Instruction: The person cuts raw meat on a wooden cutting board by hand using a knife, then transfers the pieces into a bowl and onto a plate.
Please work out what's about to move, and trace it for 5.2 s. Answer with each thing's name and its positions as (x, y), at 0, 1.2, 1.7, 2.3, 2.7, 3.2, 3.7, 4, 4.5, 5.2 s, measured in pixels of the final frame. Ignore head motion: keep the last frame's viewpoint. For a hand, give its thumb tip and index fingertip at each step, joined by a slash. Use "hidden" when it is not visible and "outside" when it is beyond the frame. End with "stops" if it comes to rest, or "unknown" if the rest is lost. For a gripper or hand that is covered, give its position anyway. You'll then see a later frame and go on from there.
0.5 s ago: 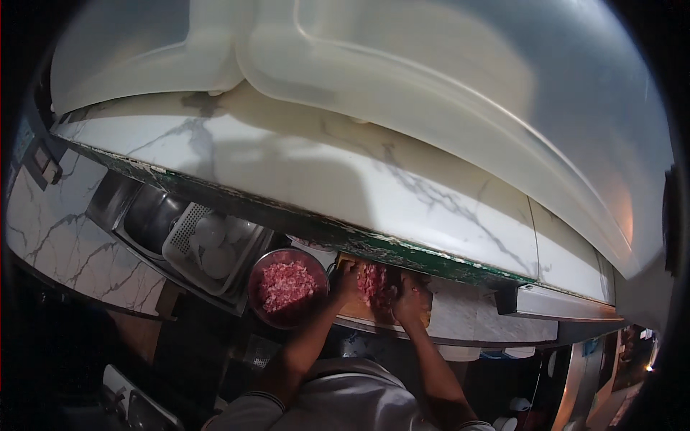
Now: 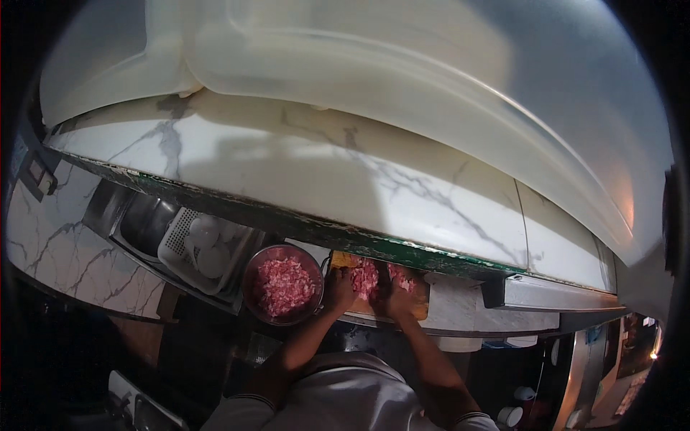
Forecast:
kitchen knife: (383, 278) (363, 280) (358, 281) (370, 278) (368, 282) (362, 278) (368, 282) (370, 281) (371, 278) (387, 279)
pile of chopped raw meat: (365, 279) (354, 289) (350, 292) (360, 286) (356, 288) (351, 286) (360, 293) (363, 290) (356, 288) (365, 286)
left hand: (357, 287)/(348, 265) (344, 288)/(342, 276) (343, 293)/(340, 281) (354, 290)/(349, 275) (349, 292)/(347, 278) (341, 291)/(339, 279) (362, 308)/(353, 285) (354, 298)/(343, 282) stops
right hand: (388, 291)/(397, 276) (371, 297)/(380, 292) (368, 301)/(375, 295) (378, 296)/(388, 288) (374, 296)/(383, 292) (370, 295)/(378, 289) (384, 297)/(394, 289) (379, 298)/(388, 288) (382, 293)/(389, 283) (392, 291)/(399, 283)

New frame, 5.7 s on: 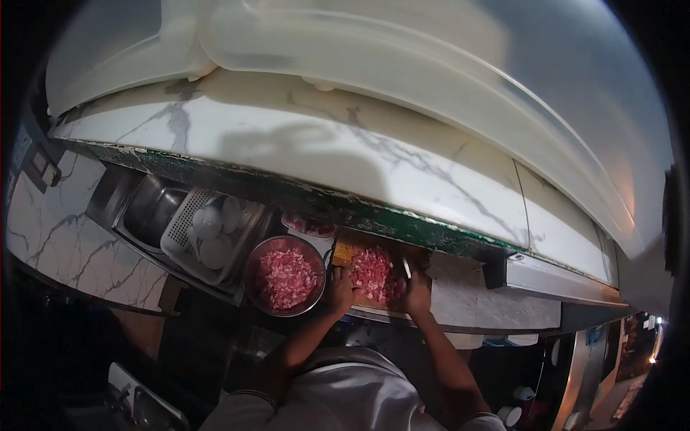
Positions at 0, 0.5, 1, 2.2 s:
kitchen knife: (403, 268) (397, 269) (400, 267) (355, 271)
left hand: (362, 288)/(351, 268) (356, 290)/(344, 270) (359, 288)/(347, 268) (338, 285)/(336, 277)
right hand: (407, 281)/(412, 270) (399, 280)/(405, 268) (402, 277)/(410, 266) (364, 290)/(371, 286)

